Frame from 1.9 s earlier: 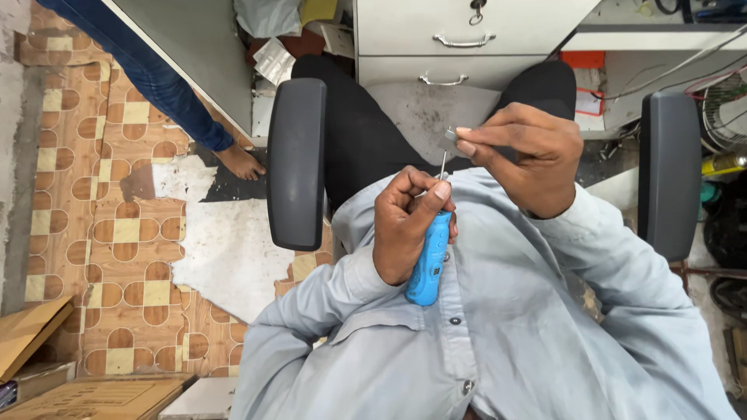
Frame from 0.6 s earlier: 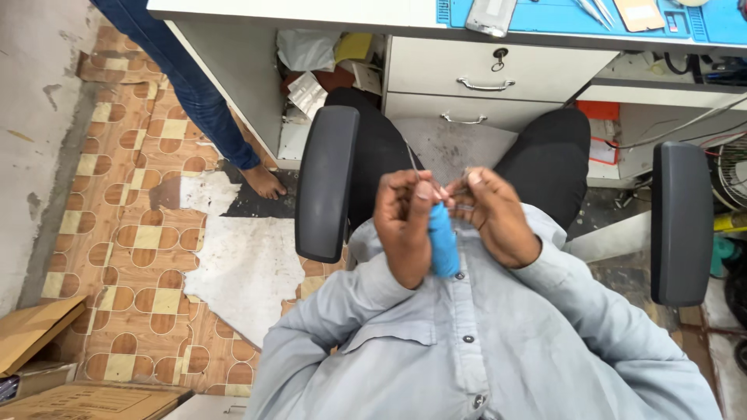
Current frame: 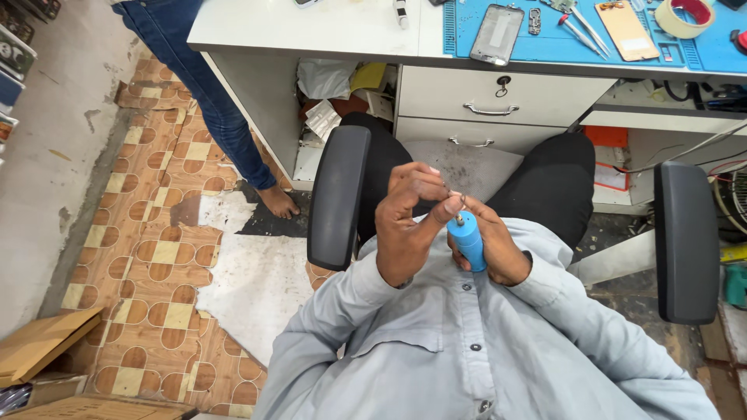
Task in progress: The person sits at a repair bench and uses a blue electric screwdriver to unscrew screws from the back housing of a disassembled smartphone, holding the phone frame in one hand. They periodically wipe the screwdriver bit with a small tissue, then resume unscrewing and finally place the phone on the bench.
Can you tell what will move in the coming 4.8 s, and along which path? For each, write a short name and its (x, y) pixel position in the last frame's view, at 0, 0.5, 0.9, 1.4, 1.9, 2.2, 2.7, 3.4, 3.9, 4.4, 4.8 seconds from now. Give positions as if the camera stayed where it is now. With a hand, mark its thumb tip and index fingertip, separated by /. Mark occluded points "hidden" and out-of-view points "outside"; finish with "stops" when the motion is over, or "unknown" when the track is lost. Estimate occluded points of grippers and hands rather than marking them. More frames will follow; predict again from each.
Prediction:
blue electric screwdriver: (467, 239) (484, 223) (450, 176) (445, 126) (527, 68) (610, 73) (637, 80) (591, 89) (570, 91) (542, 88) (543, 103)
gray and black smartphone frame: (497, 34) (497, 34) (497, 34) (497, 34) (497, 34) (497, 34) (501, 26) (520, 19) (520, 18) (477, 50) (472, 64)
left hand: (460, 202)/(452, 200) (360, 170)/(388, 180) (465, 189)/(461, 172) (458, 130)/(453, 132) (532, 92)/(515, 52) (525, 44)/(495, 13) (532, 41)/outside (543, 11)/outside (531, 6)/outside (460, 8)/(497, 14) (449, 24)/(489, 37)
right hand: (463, 209)/(445, 210) (475, 198)/(467, 210) (471, 156)/(459, 160) (570, 21)/(574, 19) (507, 82)/(494, 79) (602, 57)/(595, 64) (636, 63)/(617, 73) (604, 61)/(586, 75) (603, 61)/(561, 70) (556, 60)/(537, 66) (551, 84)/(530, 82)

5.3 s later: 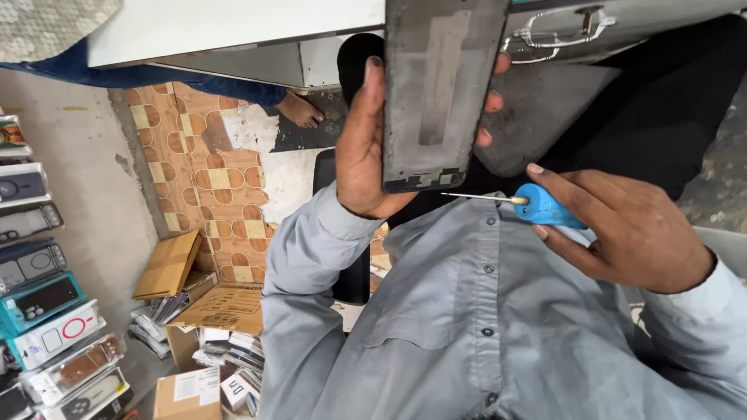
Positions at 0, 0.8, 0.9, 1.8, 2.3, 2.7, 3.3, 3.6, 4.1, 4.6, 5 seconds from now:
blue electric screwdriver: (551, 207) (562, 189) (562, 189) (561, 187) (560, 188) (555, 192) (556, 190) (551, 192) (526, 199) (548, 195) (548, 197)
gray and black smartphone frame: (441, 84) (450, 72) (452, 75) (466, 82) (467, 82) (469, 85) (472, 86) (480, 88) (481, 92) (463, 87) (461, 88)
left hand: (365, 65)/(458, 48) (374, 64)/(465, 40) (376, 65)/(469, 41) (393, 78)/(477, 49) (400, 82)/(474, 46) (401, 83)/(473, 45) (409, 84)/(474, 42) (417, 88)/(475, 37) (423, 87)/(480, 43) (387, 78)/(465, 43) (389, 61)/(480, 53)
right hand: (538, 226)/(530, 167) (550, 210)/(547, 149) (555, 210)/(553, 148) (555, 213)/(551, 149) (556, 214)/(549, 149) (551, 219)/(542, 157) (552, 220)/(545, 155) (550, 220)/(538, 157) (524, 224)/(512, 166) (546, 221)/(534, 160) (544, 221)/(536, 162)

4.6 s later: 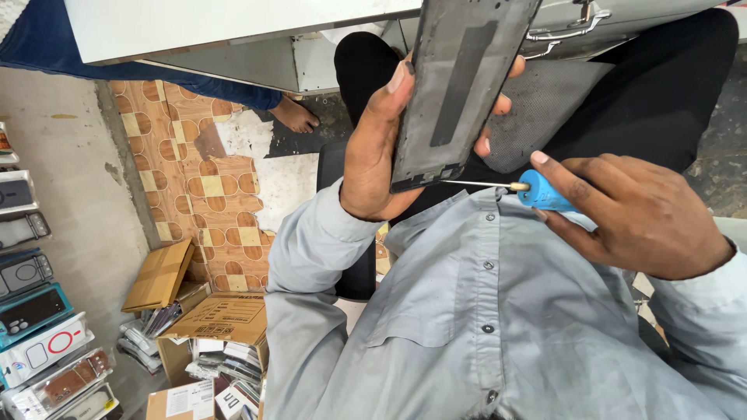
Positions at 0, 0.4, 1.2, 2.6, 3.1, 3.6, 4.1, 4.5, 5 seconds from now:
blue electric screwdriver: (547, 191) (547, 193) (544, 195) (520, 199) (470, 229) (482, 224) (459, 231) (455, 230) (495, 198)
gray and black smartphone frame: (462, 85) (461, 86) (466, 87) (401, 76) (330, 87) (328, 98) (334, 110) (337, 107) (410, 45)
left hand: (390, 74)/(465, 41) (391, 59)/(480, 51) (401, 61)/(484, 56) (332, 82)/(416, 16) (267, 140)/(327, 53) (263, 146)/(312, 48) (267, 155)/(307, 55) (265, 149)/(303, 41) (347, 40)/outside
right hand: (545, 218)/(533, 156) (543, 217)/(535, 159) (540, 218)/(529, 163) (510, 221)/(501, 160) (460, 253)/(449, 192) (469, 246)/(461, 183) (450, 255)/(434, 199) (450, 252)/(432, 195) (489, 207)/(477, 156)

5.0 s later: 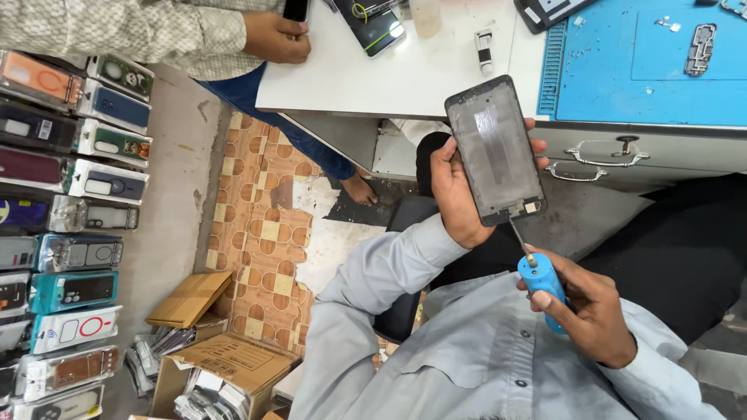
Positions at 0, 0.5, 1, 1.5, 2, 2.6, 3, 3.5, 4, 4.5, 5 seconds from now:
blue electric screwdriver: (543, 289) (541, 289) (544, 287) (561, 287) (540, 297) (522, 305) (530, 311) (525, 298) (522, 292) (531, 290) (573, 289)
gray and black smartphone frame: (495, 150) (502, 150) (481, 154) (515, 166) (478, 159) (454, 167) (449, 169) (460, 170) (470, 169) (462, 160) (507, 164)
left hand: (449, 138)/(512, 117) (445, 132)/(525, 117) (431, 128)/(504, 110) (483, 159)/(523, 133) (427, 142)/(497, 115) (390, 173)/(458, 116) (382, 180)/(443, 122) (394, 179)/(460, 122) (408, 163)/(486, 114) (402, 151)/(471, 91) (487, 148)/(516, 87)
right hand: (537, 296)/(531, 250) (534, 296)/(529, 251) (538, 293)/(532, 248) (554, 289)/(547, 245) (530, 301)/(520, 261) (513, 319)/(503, 272) (520, 325)/(512, 276) (513, 312)/(508, 265) (516, 299)/(503, 257) (526, 294)/(511, 249) (570, 283)/(554, 237)

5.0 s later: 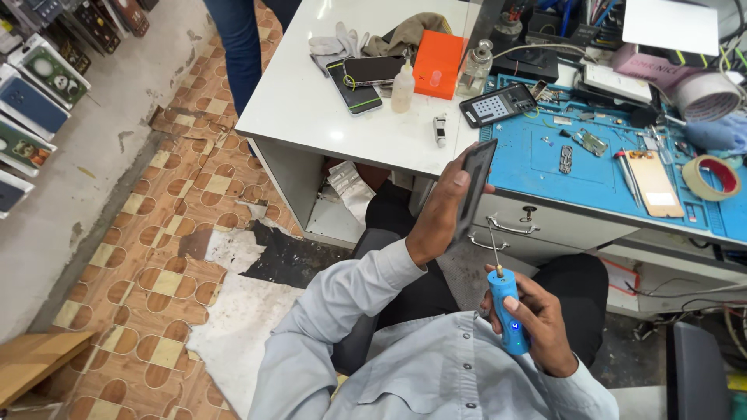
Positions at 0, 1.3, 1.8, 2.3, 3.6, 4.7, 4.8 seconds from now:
blue electric screwdriver: (508, 308) (469, 326) (469, 331) (462, 331) (460, 335) (475, 321) (471, 323)
gray and black smartphone frame: (473, 192) (449, 201) (435, 204) (444, 222) (456, 235) stops
left hand: (464, 174)/(479, 143) (404, 181)/(462, 166) (377, 195)/(443, 162) (388, 206)/(459, 180) (395, 219)/(474, 201) (387, 219)/(465, 202) (388, 219)/(465, 208)
right hand: (507, 300)/(491, 268) (464, 335)/(456, 302) (461, 342)/(454, 303) (456, 341)/(446, 303) (458, 344)/(443, 309) (461, 331)/(468, 294) (458, 331)/(467, 296)

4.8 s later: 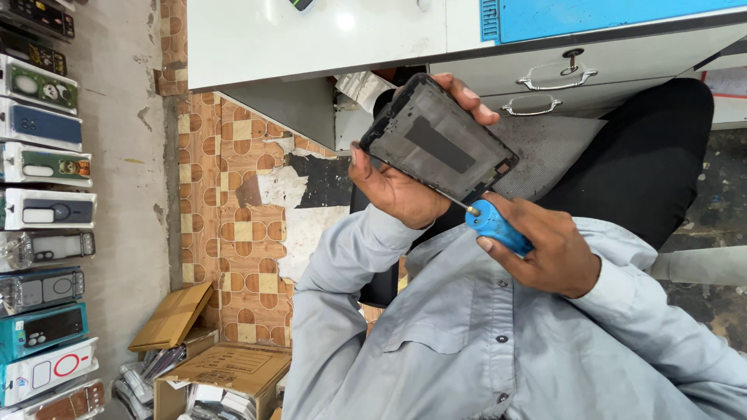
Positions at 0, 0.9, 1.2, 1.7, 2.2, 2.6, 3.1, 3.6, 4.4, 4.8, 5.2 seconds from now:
blue electric screwdriver: (496, 229) (485, 227) (484, 228) (479, 226) (479, 233) (469, 248) (467, 242) (484, 230) (674, 139) (611, 144) (673, 116)
gray and black smartphone frame: (439, 141) (441, 149) (437, 149) (449, 154) (457, 156) (441, 152) (441, 144) (435, 150) (518, 196) (518, 208) (543, 175)
left hand: (344, 150)/(443, 97) (351, 177)/(432, 105) (343, 170)/(425, 100) (359, 175)/(441, 108) (369, 180)/(447, 107) (362, 196)/(417, 104) (361, 187)/(414, 92) (352, 182)/(420, 100) (498, 118)/(581, 131) (526, 131)/(603, 139) (548, 73)/(604, 78)
right hand: (482, 241)/(486, 198) (473, 236)/(486, 185) (475, 235)/(488, 184) (468, 237)/(481, 183) (465, 250)/(470, 185) (455, 271)/(451, 204) (457, 262)/(446, 203) (469, 251)/(463, 185) (597, 160)/(630, 127) (563, 178)/(579, 141) (608, 129)/(635, 85)

